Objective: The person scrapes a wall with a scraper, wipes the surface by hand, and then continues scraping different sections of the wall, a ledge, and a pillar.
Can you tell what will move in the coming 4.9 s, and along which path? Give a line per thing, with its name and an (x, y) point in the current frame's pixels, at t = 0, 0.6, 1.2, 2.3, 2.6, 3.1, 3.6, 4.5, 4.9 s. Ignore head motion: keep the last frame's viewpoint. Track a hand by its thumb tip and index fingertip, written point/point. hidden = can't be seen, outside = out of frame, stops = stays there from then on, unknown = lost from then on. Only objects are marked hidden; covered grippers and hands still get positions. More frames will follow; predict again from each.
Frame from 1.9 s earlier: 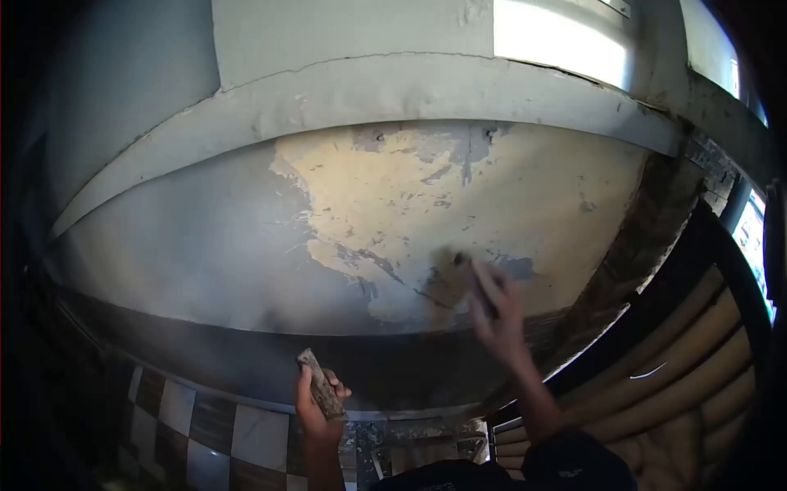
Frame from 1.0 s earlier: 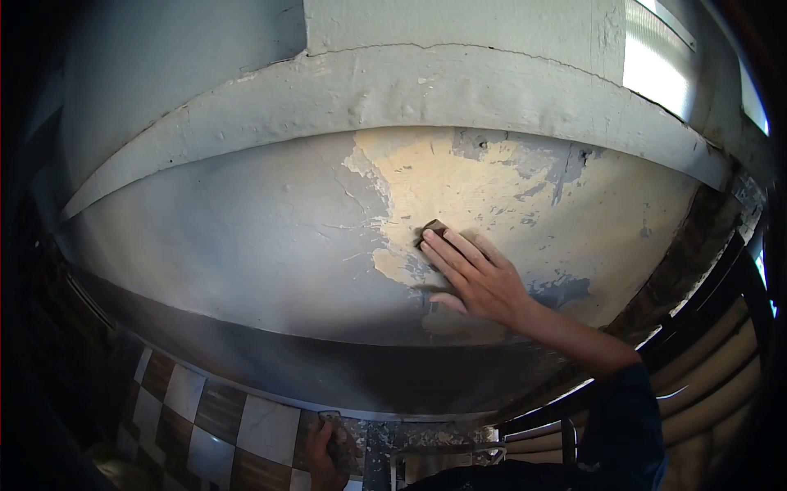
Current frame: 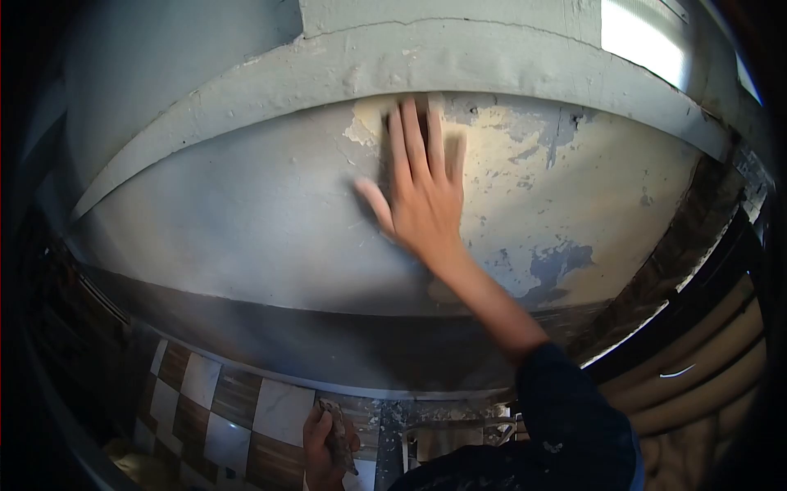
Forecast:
paint-crusted flat scraper: (337, 437) (312, 437) (334, 417) (332, 412) (353, 376) (398, 400) (427, 402) (455, 397) (511, 258)
folded brown sandpaper: (416, 123) (419, 198) (406, 120) (458, 204) (413, 186) (415, 191) (497, 338) (411, 397) (366, 442)
left hand: (318, 409)/(330, 416) (301, 422)/(312, 412) (320, 403)/(325, 390) (312, 397)/(322, 387) (333, 366)/(341, 356) (384, 389)/(389, 377) (425, 396)/(421, 374) (440, 400)/(443, 392) (360, 445)/(356, 425)
right hand: (367, 194)/(403, 135) (377, 236)/(406, 187) (365, 188)/(396, 133) (464, 260)/(441, 210) (433, 245)/(409, 201) (441, 247)/(419, 202) (496, 351)/(481, 323) (464, 406)/(459, 399) (512, 271)/(517, 249)

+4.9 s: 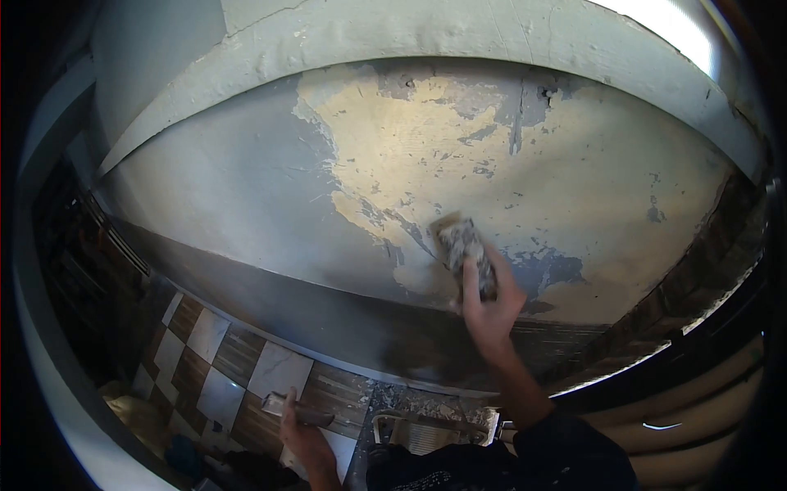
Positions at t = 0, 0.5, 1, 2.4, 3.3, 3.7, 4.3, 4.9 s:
paint-crusted flat scraper: (466, 255) (467, 243) (471, 241) (475, 239) (470, 235) (455, 229) (476, 241) (457, 234)
folded brown sandpaper: (296, 410) (299, 410) (301, 408) (309, 430) (312, 419) (318, 417) (330, 414) (330, 413)
left hand: (289, 410)/(293, 391) (278, 414)/(292, 390) (280, 412)/(293, 387) (288, 438)/(301, 412) (294, 424)/(310, 404) (295, 422)/(312, 403) (306, 416)/(324, 396) (303, 416)/(329, 394)
right hand: (464, 269)/(475, 246) (469, 242)/(484, 214) (473, 238)/(488, 207) (476, 234)/(482, 223) (463, 231)/(471, 222) (457, 228)/(464, 220) (469, 236)/(480, 229) (465, 234)/(473, 227)

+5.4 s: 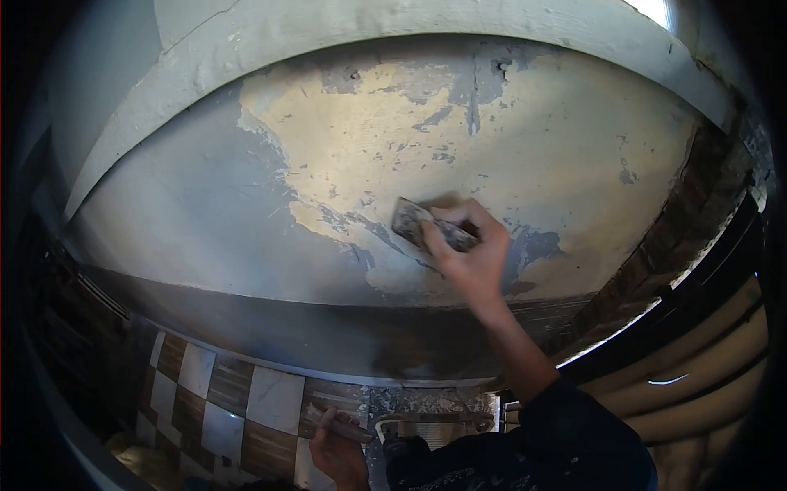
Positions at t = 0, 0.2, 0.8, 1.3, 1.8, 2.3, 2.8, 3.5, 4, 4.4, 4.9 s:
paint-crusted flat scraper: (433, 230) (434, 242) (433, 242) (407, 232) (403, 232) (408, 228) (357, 208) (363, 207) (409, 195) (402, 187) (377, 393)
folded brown sandpaper: (339, 425) (334, 430) (346, 428) (331, 440) (332, 438) (335, 430) (329, 433) (331, 437) (338, 436) (341, 434) (337, 384)
left hand: (315, 434)/(332, 408) (309, 437)/(327, 411) (323, 439)/(339, 412) (307, 449)/(318, 422) (311, 448)/(323, 421) (313, 443)/(329, 414) (308, 443)/(323, 415) (308, 449)/(324, 419) (314, 449)/(331, 420) (325, 439)/(337, 416) (351, 400)/(363, 381)
right hand: (435, 226)/(442, 219) (432, 238)/(439, 232) (432, 233)/(439, 230) (403, 225)/(410, 219) (400, 221)/(405, 214) (403, 221)/(410, 213) (360, 207)/(369, 203) (354, 199)/(363, 193) (409, 187)/(417, 180) (407, 183)/(415, 178) (380, 387)/(382, 379)

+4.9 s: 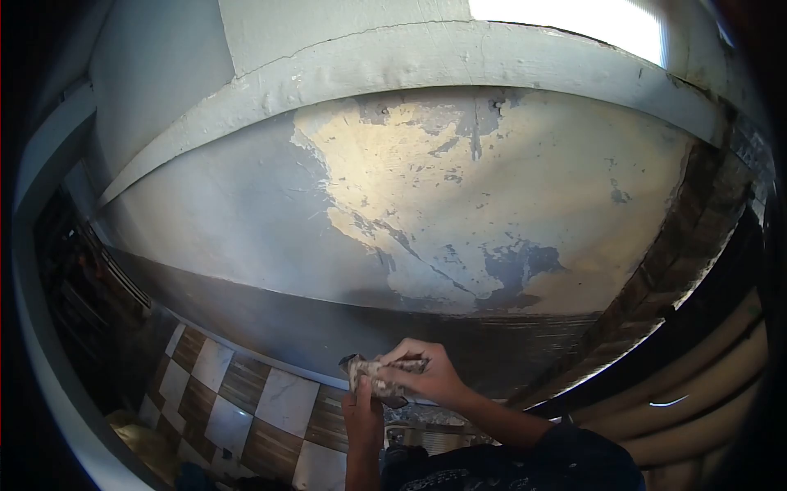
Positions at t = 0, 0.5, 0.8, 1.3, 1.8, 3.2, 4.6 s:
paint-crusted flat scraper: (384, 374) (475, 194) (416, 186) (477, 195) (454, 189) (349, 240) (326, 466)
folded brown sandpaper: (350, 365) (335, 425) (356, 420) (308, 444) (355, 420) (334, 402) (459, 343)
left hand: (360, 379)/(373, 366) (329, 419)/(337, 402) (348, 421)/(357, 402) (299, 435)/(311, 420) (343, 430)/(359, 408) (331, 409)/(342, 390) (289, 453)/(311, 444)
right hand: (386, 366)/(389, 359) (469, 186)/(474, 182) (418, 182)/(422, 181) (476, 185)/(485, 185) (461, 185)/(468, 178) (349, 246)/(349, 243) (460, 350)/(456, 344)

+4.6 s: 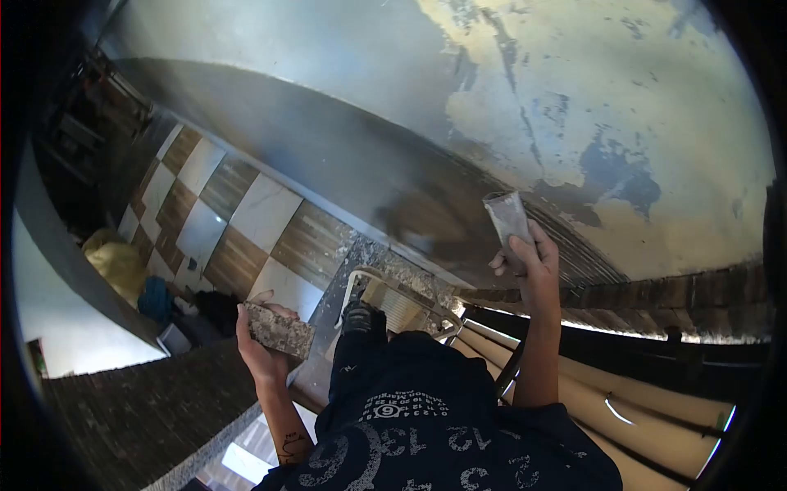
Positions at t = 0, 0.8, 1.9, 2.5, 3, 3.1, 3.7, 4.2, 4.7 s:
paint-crusted flat scraper: (279, 331) (390, 253) hidden hidden hidden hidden hidden hidden hidden
folded brown sandpaper: (509, 227) (421, 227) (564, 82) (702, 61) (691, 60) (692, 71) (629, 22) (566, 18) (579, 21)
left hand: (237, 305)/(268, 295) (409, 253)/(381, 216) unknown
right hand: (508, 237)/(502, 225) (427, 248)/(416, 213) (594, 106)/(555, 53) (681, 74)/(699, 50) (643, 44)/(638, 27) (654, 60)/(644, 39) (647, 47)/outside (612, 65)/(576, 17) (608, 72)/(581, 23)

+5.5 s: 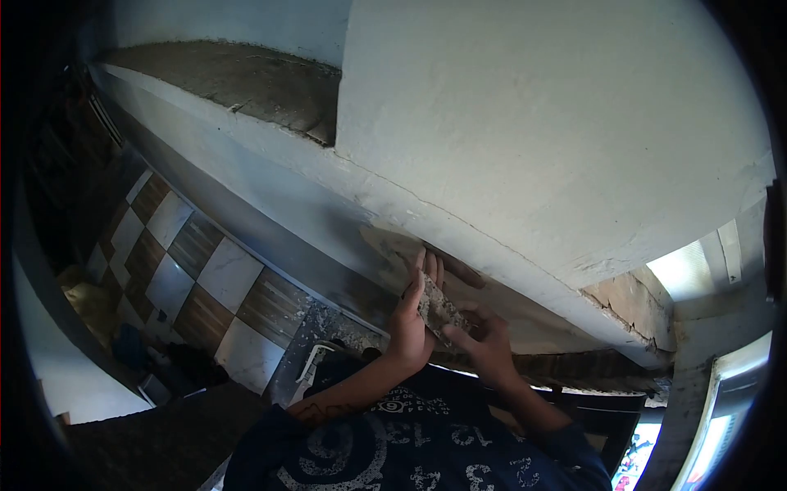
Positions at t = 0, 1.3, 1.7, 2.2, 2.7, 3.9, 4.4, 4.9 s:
paint-crusted flat scraper: (440, 311) (511, 358) (514, 355) (519, 360) (532, 374) hidden hidden hidden
folded brown sandpaper: (453, 265) (456, 260) (444, 255) (449, 253) (446, 253) (424, 221) (466, 260) (436, 249)
left hand: (413, 271)/(425, 250) (485, 287)/(459, 254) (492, 283)/(442, 248) (499, 294)/(463, 261) (492, 279)/(464, 251) (491, 270)/(448, 239) (485, 286)/(462, 260) (458, 265)/(426, 244)
right hand: (451, 329)/(454, 313) (521, 365)/(524, 356) (526, 363)/(527, 351) (528, 363)/(528, 352) (541, 377)/(534, 358) (522, 362)/(516, 363) (526, 369)/(522, 380) (514, 359)/(515, 367)

